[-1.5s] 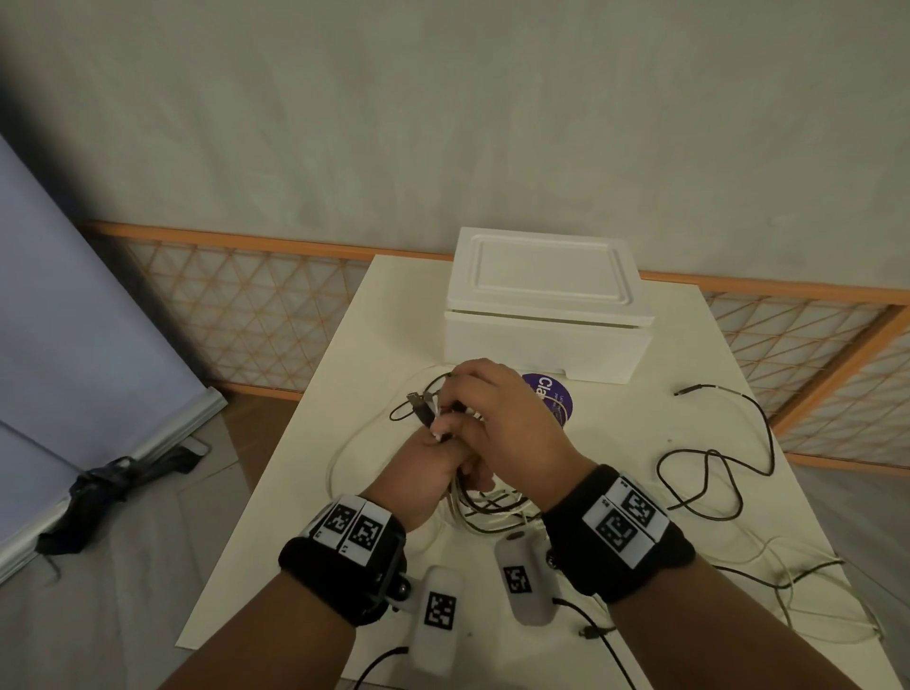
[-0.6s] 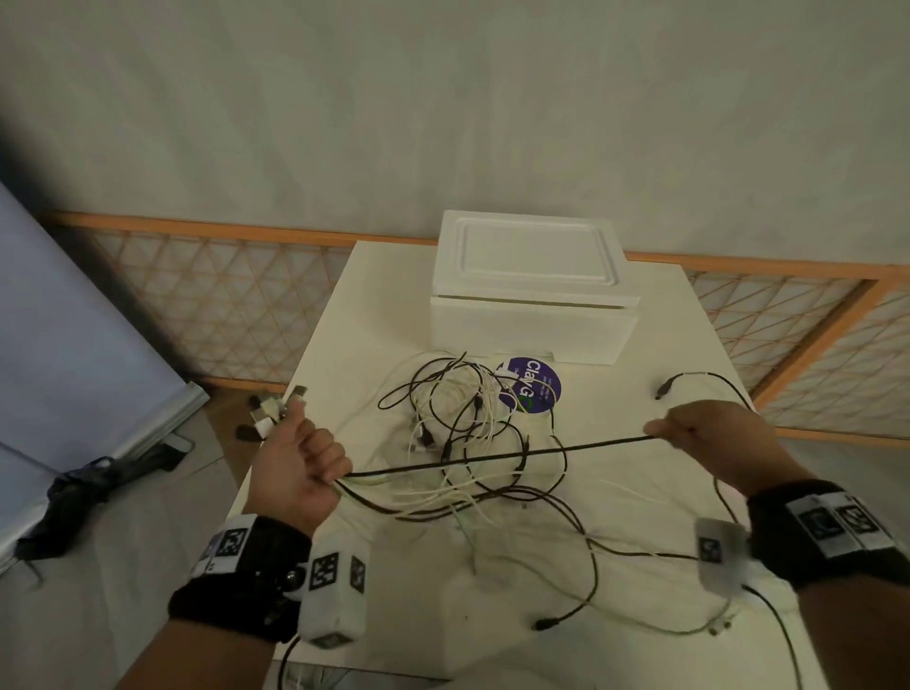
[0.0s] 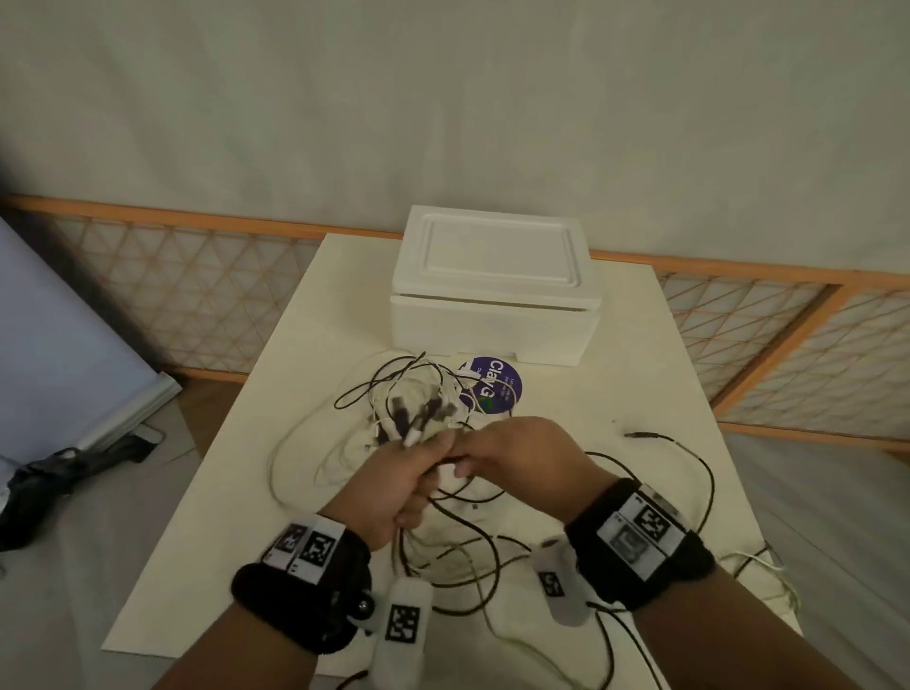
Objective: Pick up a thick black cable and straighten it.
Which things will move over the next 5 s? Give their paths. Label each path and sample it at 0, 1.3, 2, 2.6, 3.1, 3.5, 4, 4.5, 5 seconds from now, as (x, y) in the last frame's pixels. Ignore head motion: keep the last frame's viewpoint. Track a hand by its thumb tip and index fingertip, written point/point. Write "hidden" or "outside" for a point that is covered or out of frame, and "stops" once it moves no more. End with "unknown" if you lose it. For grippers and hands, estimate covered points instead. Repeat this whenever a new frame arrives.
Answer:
bundle of black and white cables: (404, 548) (473, 553) (427, 518) (431, 507) (456, 558) (374, 580) (373, 570) (389, 516) (383, 496)
thick black cable: (476, 534) (518, 535) (580, 428) (637, 387) (669, 404) hidden hidden hidden hidden
thick white cable: hidden hidden hidden hidden (431, 446) (375, 461) (390, 458) (398, 409) (382, 383)
left hand: (442, 430)/(443, 468) (507, 459)/(516, 461) (359, 397)/(381, 439) (264, 435)/(280, 485) (303, 492)/(296, 511) (330, 467)/(311, 508) (329, 449)/(322, 474) (391, 410)/(403, 424) (390, 399)/(395, 412)
right hand: (457, 464)/(450, 452) (500, 472)/(519, 467) (647, 442)/(656, 423) (520, 499)/(523, 495) (623, 571)/(611, 508) (415, 455)/(406, 457) (428, 494)/(399, 479) (392, 405)/(398, 407) (369, 402)/(376, 371)

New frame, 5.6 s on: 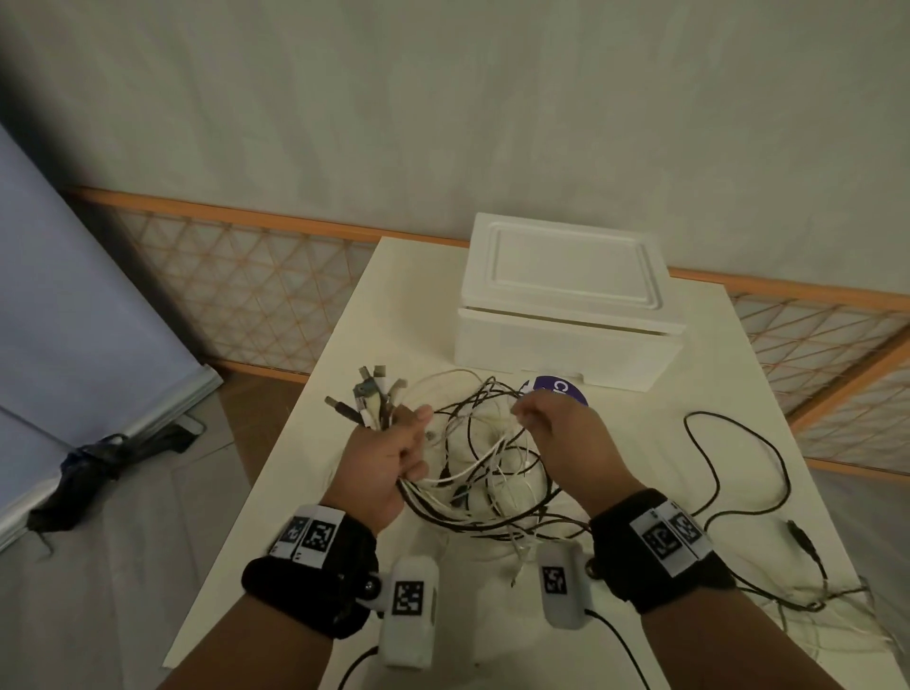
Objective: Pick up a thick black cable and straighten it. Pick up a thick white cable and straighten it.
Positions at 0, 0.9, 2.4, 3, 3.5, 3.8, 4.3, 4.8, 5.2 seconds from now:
bundle of black and white cables: (448, 518) (468, 508) (464, 513) (443, 507) (451, 513) (451, 515) (470, 594) (430, 621) (452, 618)
thick white cable: (491, 452) (525, 428) (557, 414) (626, 397) (503, 511) hidden hidden hidden hidden
short black cable: hidden hidden hidden hidden hidden hidden (464, 479) (462, 447) (471, 437)
left hand: (429, 409)/(405, 430) (502, 422)/(496, 405) (482, 420)/(470, 427) (417, 413)/(400, 430) (393, 398)/(404, 450) (354, 395)/(361, 455) (289, 518)/(292, 564) (352, 510)/(352, 545) (382, 499)/(388, 531)
right hand: (526, 409)/(512, 411) (498, 392)/(484, 389) (501, 377)/(499, 394) (659, 412)/(713, 359) (531, 518)/(565, 396) (499, 542)/(498, 524) (640, 615)/(636, 571) (457, 503)/(433, 485) (481, 484)/(460, 478)

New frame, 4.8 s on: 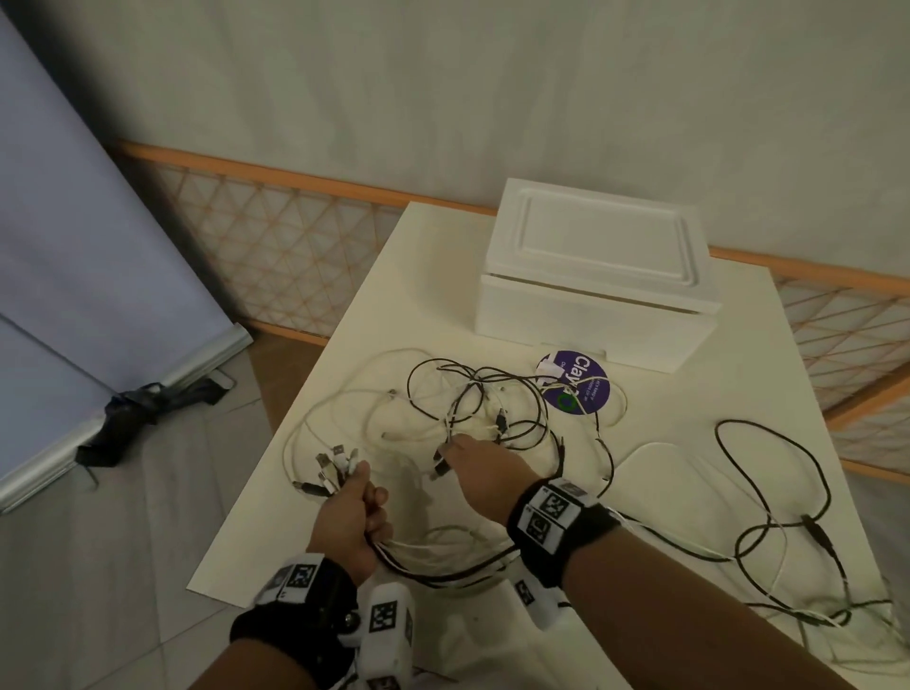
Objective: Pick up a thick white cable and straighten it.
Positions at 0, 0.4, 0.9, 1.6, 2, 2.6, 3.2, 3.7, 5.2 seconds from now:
bundle of black and white cables: (434, 573) (456, 574) (489, 497) (489, 501) (487, 486) (464, 455) (464, 479) (504, 480) (487, 506)
short black cable: (476, 413) (486, 405) (521, 387) (520, 435) (503, 432) (483, 401) (511, 438) (614, 383) hidden
left hand: (365, 464)/(363, 496) (395, 457)/(399, 487) (491, 391)/(496, 383) (513, 384)/(518, 407) (482, 363)/(495, 366) (400, 332)/(400, 366) (432, 351)/(434, 376) (509, 367)/(507, 388) (484, 425)/(475, 457)
right hand: (468, 466)/(445, 448) (493, 451)/(472, 443) (513, 391)/(507, 381) (508, 384)/(498, 372) (498, 412)/(497, 434) (540, 412)/(530, 413) (593, 402)/(583, 406) (697, 328)/(686, 323) (481, 542)/(490, 481)

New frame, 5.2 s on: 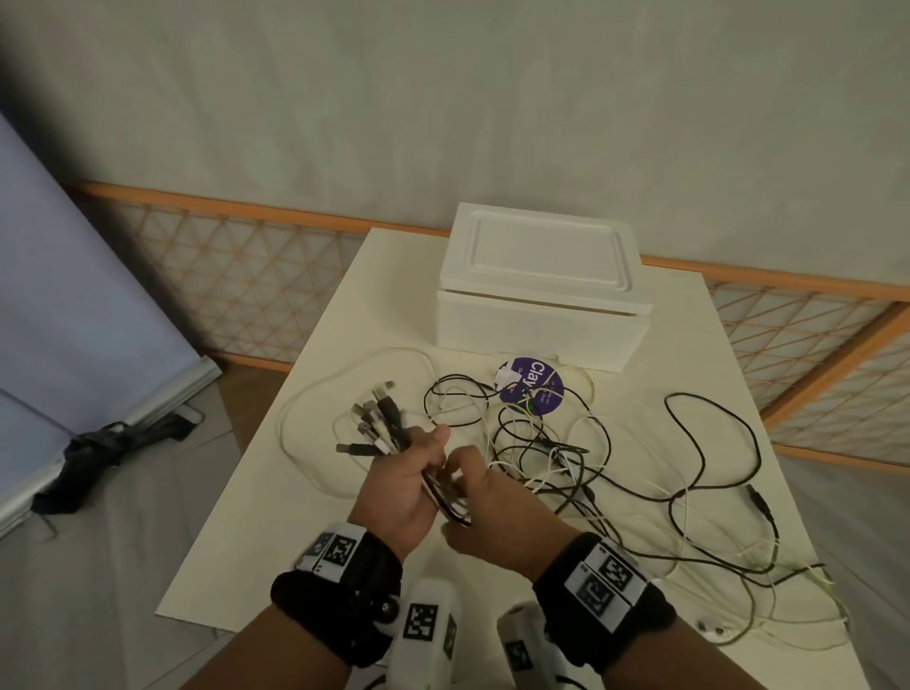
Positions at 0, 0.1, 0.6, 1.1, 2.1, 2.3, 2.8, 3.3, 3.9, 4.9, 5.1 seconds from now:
bundle of black and white cables: (444, 498) (442, 498) (466, 555) (411, 551) (427, 465) (434, 473) (458, 503) (453, 479) (500, 484) (485, 498) (495, 490)
long white cable: (327, 391) (327, 391) (327, 391) (327, 391) (437, 411) (451, 430) (479, 428) (496, 438) (496, 315) (526, 418) (543, 420)
left hand: (436, 422)/(429, 452) (435, 424)/(434, 434) (333, 473)/(334, 493) (356, 462)/(353, 456) (337, 378)/(354, 399) (356, 380)/(352, 412) (454, 389)/(460, 403) (376, 372)/(393, 386) (521, 387)/(535, 418) (443, 370)/(453, 407) (533, 382)/(542, 393)
right hand: (441, 533)/(447, 476) (466, 520)/(461, 486) (568, 556)/(561, 530) (419, 458)/(405, 441) (484, 411)/(491, 421) (491, 414)/(497, 426) (495, 402)/(497, 415) (560, 369)/(559, 383) (551, 316)/(542, 340) (576, 381)/(568, 381) (529, 369)/(525, 366)

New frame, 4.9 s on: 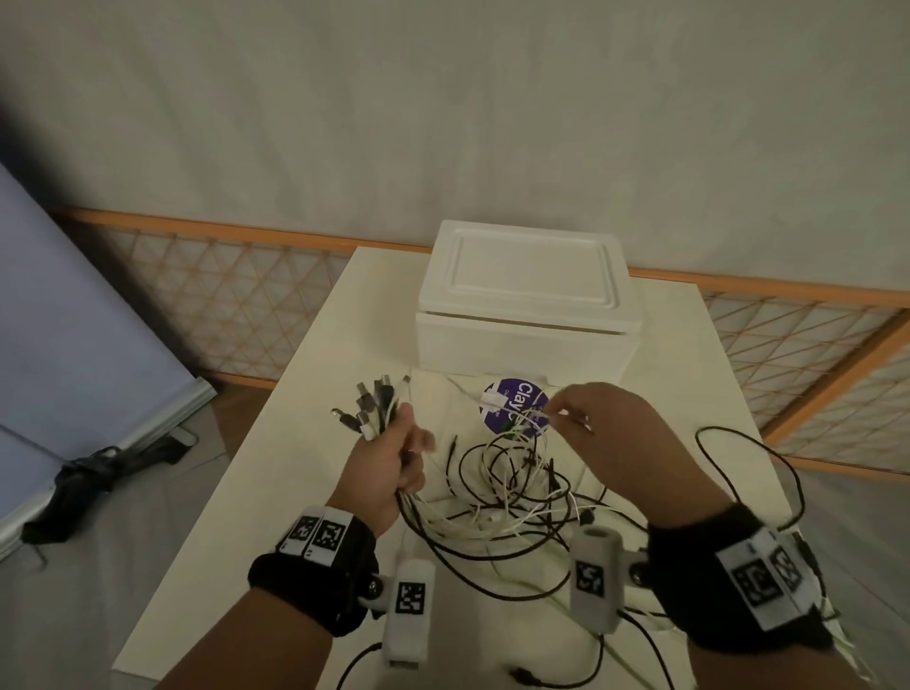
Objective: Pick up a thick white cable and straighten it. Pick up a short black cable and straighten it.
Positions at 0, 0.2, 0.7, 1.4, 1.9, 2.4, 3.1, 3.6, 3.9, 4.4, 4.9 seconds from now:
bundle of black and white cables: (455, 543) (459, 540) (423, 524) (447, 492) (472, 531) (426, 576) (462, 522) (476, 592) (468, 598) (460, 585) (478, 544)
long white cable: (498, 455) (509, 461) (570, 389) hidden hidden hidden hidden hidden hidden hidden hidden
thin white cable: hidden hidden hidden hidden (449, 406) (449, 406) (449, 406) (449, 406) (449, 406) (470, 417) (484, 439)
left hand: (411, 403)/(421, 443) (501, 418)/(510, 430) (359, 401)/(351, 428) (412, 367)/(423, 435) (283, 432)/(286, 489) (345, 439)/(330, 482) (409, 400)/(413, 453) (353, 471)/(358, 510) (373, 483)/(378, 515) (408, 466)/(414, 492) (479, 443)/(477, 443)
right hand: (551, 414)/(543, 413) (495, 404)/(492, 401) (648, 378)/(657, 388) (431, 545)/(432, 470) (621, 521)/(620, 519) (611, 478)/(613, 469) (512, 588)/(509, 566) (582, 616)/(602, 597) (535, 532)/(517, 520) (520, 496)/(500, 486) (487, 425)/(479, 421)

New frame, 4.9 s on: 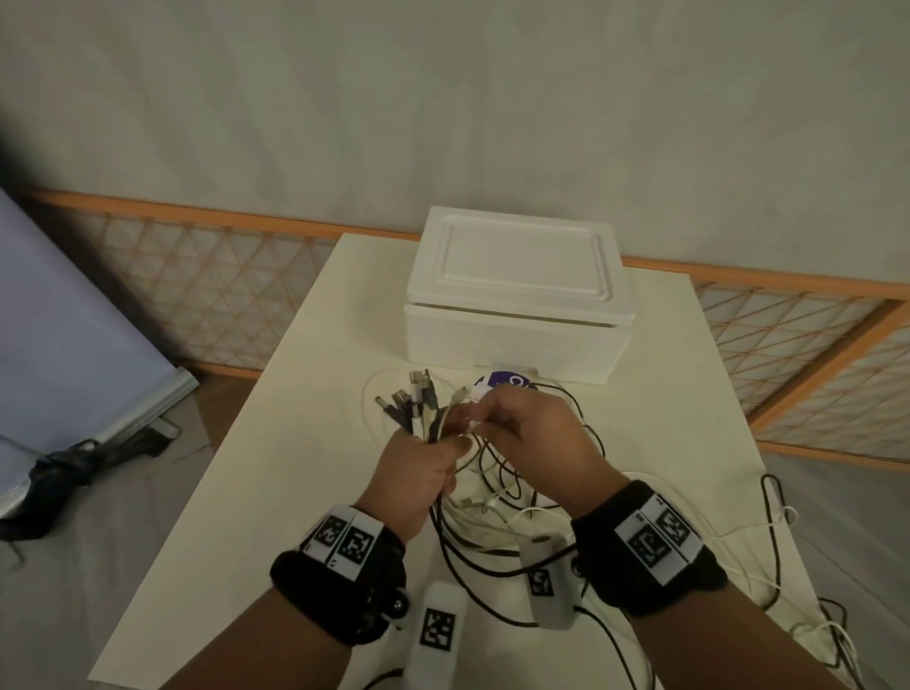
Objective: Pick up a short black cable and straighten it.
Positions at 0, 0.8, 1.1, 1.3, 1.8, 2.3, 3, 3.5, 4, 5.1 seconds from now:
bundle of black and white cables: (469, 548) (436, 527) (424, 513) (420, 527) (447, 533) (450, 526) (447, 518) (419, 483) (412, 484) (408, 540)
thin white cable: (476, 441) (465, 409) (511, 414) (515, 416) (491, 333) (461, 347) (457, 384) (405, 373) (449, 331) (616, 411)
left hand: (470, 442)/(468, 444) (406, 400)/(412, 406) (328, 383)/(324, 421) (339, 401)/(332, 424) (477, 428)/(473, 426) (471, 431)/(468, 416) (436, 383)/(450, 363) (363, 357)/(356, 310) (314, 350)/(322, 320) (320, 394)/(322, 445)
right hand: (479, 424)/(471, 421) (494, 442)/(488, 445) (557, 388)/(557, 401) (565, 407)/(569, 410) (488, 379)/(486, 394) (452, 427)/(459, 400) (478, 431)/(451, 427) (486, 399)/(492, 412) (547, 336)/(542, 360) (792, 363)/(791, 393)

